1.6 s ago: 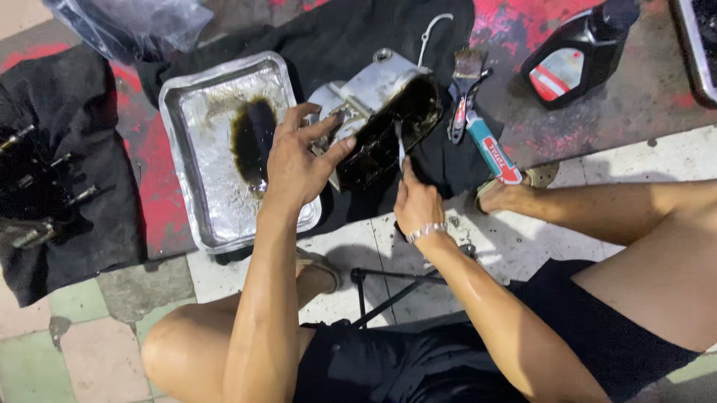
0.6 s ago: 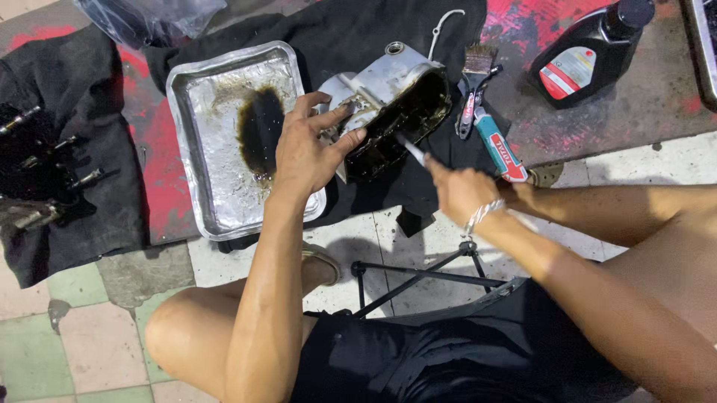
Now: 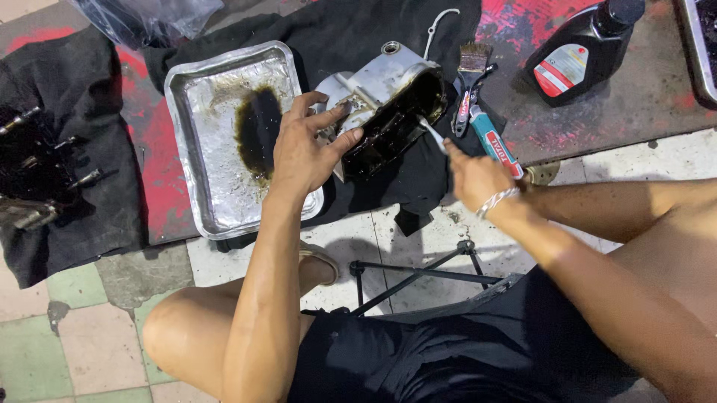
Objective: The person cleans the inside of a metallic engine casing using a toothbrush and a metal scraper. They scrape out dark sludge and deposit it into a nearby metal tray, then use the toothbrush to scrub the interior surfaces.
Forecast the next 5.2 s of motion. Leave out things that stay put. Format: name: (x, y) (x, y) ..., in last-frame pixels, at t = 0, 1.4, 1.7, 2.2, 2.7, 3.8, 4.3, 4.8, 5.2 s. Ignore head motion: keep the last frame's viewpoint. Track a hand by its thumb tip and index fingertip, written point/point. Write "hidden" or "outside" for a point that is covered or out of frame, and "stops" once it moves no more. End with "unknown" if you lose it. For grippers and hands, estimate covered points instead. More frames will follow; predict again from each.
white toothbrush: (439, 140) (406, 163) (416, 167) (415, 164) (429, 151) (426, 143) (400, 167) (417, 144) (422, 143)
right hand: (452, 177)/(442, 149) (435, 195)/(417, 162) (448, 201)/(426, 167) (448, 195)/(426, 163) (454, 187)/(437, 154) (442, 173)/(430, 141) (433, 191)/(414, 159) (438, 178)/(424, 148) (449, 176)/(434, 143)

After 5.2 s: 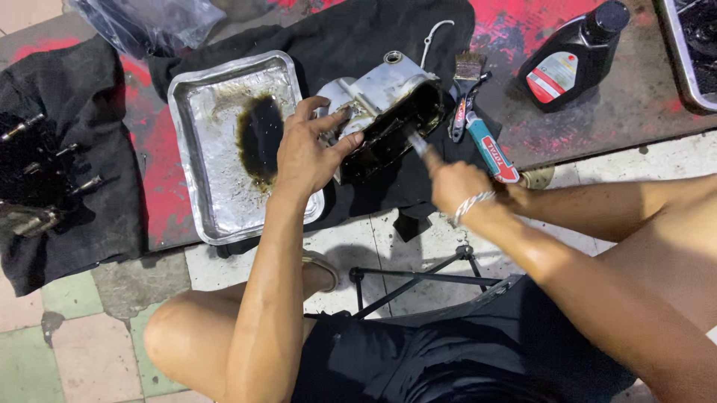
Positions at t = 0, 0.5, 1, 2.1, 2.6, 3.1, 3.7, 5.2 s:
silver metal engine casing: (382, 116) (382, 114) (383, 111) (386, 110) (387, 109) (388, 107) (376, 99) (394, 108)
white toothbrush: (420, 146) (408, 161) (399, 176) (390, 189) (364, 179) (382, 184) (398, 163) (400, 174)
left hand: (361, 140)/(346, 114) (362, 139)/(347, 113) (363, 137)/(347, 111) (364, 140)/(347, 114) (362, 134)/(345, 108) (356, 138)/(337, 109) (353, 139)/(303, 107) (372, 158)/(318, 97)
right hand: (447, 178)/(432, 146) (436, 186)/(422, 156) (417, 201)/(407, 174) (401, 205)/(392, 185) (381, 199)/(374, 179) (393, 199)/(385, 179) (411, 186)/(404, 167) (426, 201)/(410, 170)

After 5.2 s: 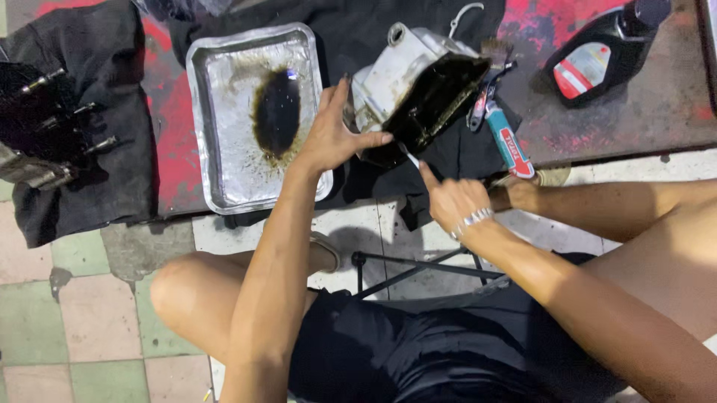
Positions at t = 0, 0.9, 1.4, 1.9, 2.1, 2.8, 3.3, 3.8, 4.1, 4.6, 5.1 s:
silver metal engine casing: (417, 92) (416, 111) (415, 104) (418, 105) (409, 102) (408, 105) stops
white toothbrush: (416, 161) (429, 179) (406, 176) (360, 169) (346, 148) (376, 150) (379, 164) (369, 162) (370, 165) (370, 158) (387, 163)
left hand: (390, 141)/(340, 74) (385, 141)/(359, 66) (403, 180)/(388, 196) (362, 178)/(354, 181) (347, 160)/(340, 164) (380, 182)/(376, 157) (384, 195)/(380, 173) (372, 190)/(369, 167) (369, 197)/(367, 168) (371, 186)/(369, 164) (389, 189)/(387, 170)
right hand: (439, 191)/(426, 158) (442, 195)/(442, 177) (409, 195)/(414, 190) (461, 93)/(466, 32) (460, 114)/(448, 75) (454, 105)/(440, 80) (452, 113)/(440, 84) stops

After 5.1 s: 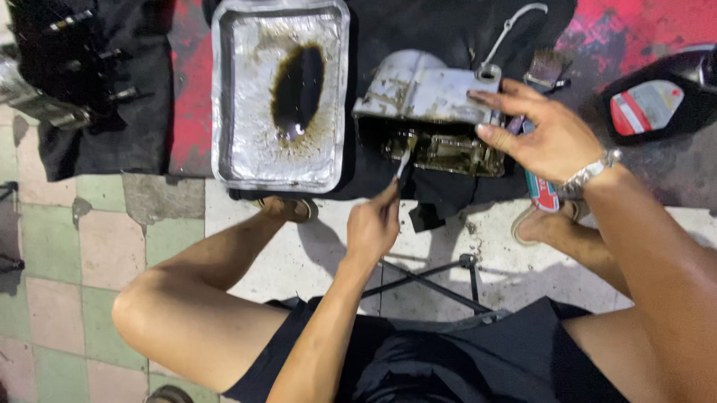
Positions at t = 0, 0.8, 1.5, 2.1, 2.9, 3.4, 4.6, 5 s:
silver metal engine casing: (430, 114) (430, 113) (431, 112) (431, 111) (433, 116) (428, 115) (454, 128) (440, 118)
white toothbrush: (400, 170) (399, 162) (387, 162) (382, 159) (442, 183) (429, 167) (449, 187) (439, 176)
left hand: (398, 199)/(399, 177) (398, 185)/(400, 161) (388, 189)/(389, 168) (380, 194)/(381, 164) (436, 211)/(440, 187) (431, 199)/(430, 180) (439, 215)/(444, 193) (436, 203)/(437, 185)
right hand: (482, 134)/(480, 97) (479, 132)/(479, 92) (482, 131)/(481, 92) (483, 133)/(478, 93) (483, 138)/(479, 96) (480, 137)/(481, 98) (549, 220)/(577, 166) (498, 178)/(507, 140)

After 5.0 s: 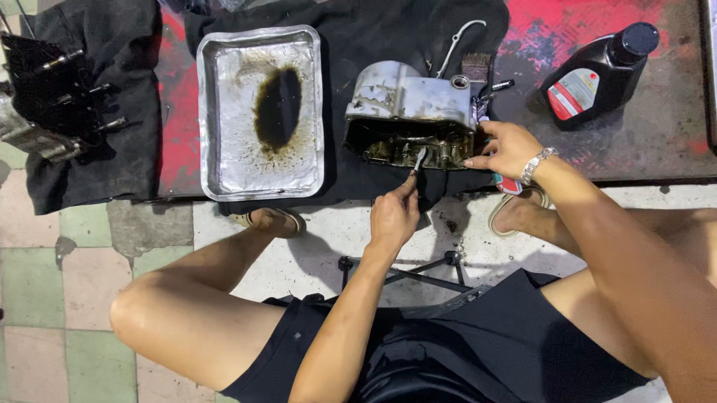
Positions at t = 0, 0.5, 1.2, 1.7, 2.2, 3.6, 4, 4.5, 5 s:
silver metal engine casing: (411, 116) (399, 117) (373, 95) (372, 95) (364, 103) (362, 94) stops
white toothbrush: (416, 168) (420, 164) (358, 162) (369, 170) (376, 162) (335, 154) (345, 158) (356, 153) (369, 146)
left hand: (416, 192)/(415, 176) (418, 187)/(415, 172) (362, 184)/(356, 166) (369, 193)/(369, 176) (373, 196)/(374, 172) (338, 186)/(340, 177) (343, 185)/(346, 166) (352, 178)/(355, 162) (368, 171)/(369, 155)
right hand: (468, 167)/(473, 135) (458, 160)/(460, 122) (423, 120)/(429, 76) (431, 113)/(431, 72) (412, 111)/(411, 67) (399, 99)/(403, 56) stops

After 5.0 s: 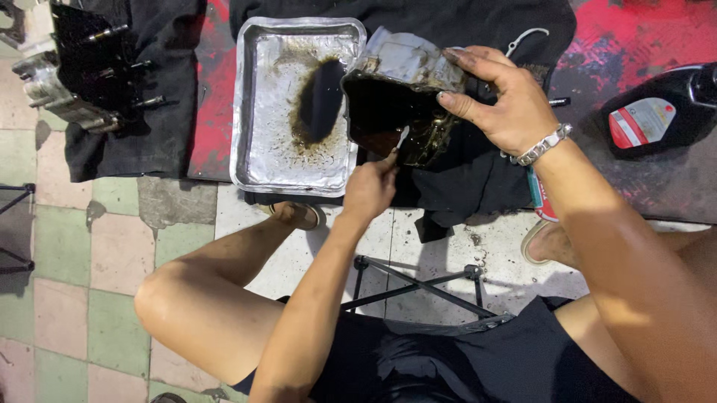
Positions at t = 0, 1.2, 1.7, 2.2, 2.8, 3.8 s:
silver metal engine casing: (402, 97) (410, 97) (431, 103) stops
white toothbrush: (398, 146) (417, 145) (424, 153) (413, 164) (404, 167) (408, 177)
left hand: (394, 172)/(396, 155) (412, 166)/(410, 153) (420, 177)/(420, 163) (410, 190)/(411, 173) (401, 192)/(403, 174) (404, 188)/(410, 177)
right hand: (441, 103)/(450, 55) (468, 101)/(471, 58) (503, 117)/(505, 76) (511, 124)/(516, 84) (507, 127)/(514, 85) (499, 120)/(507, 78)

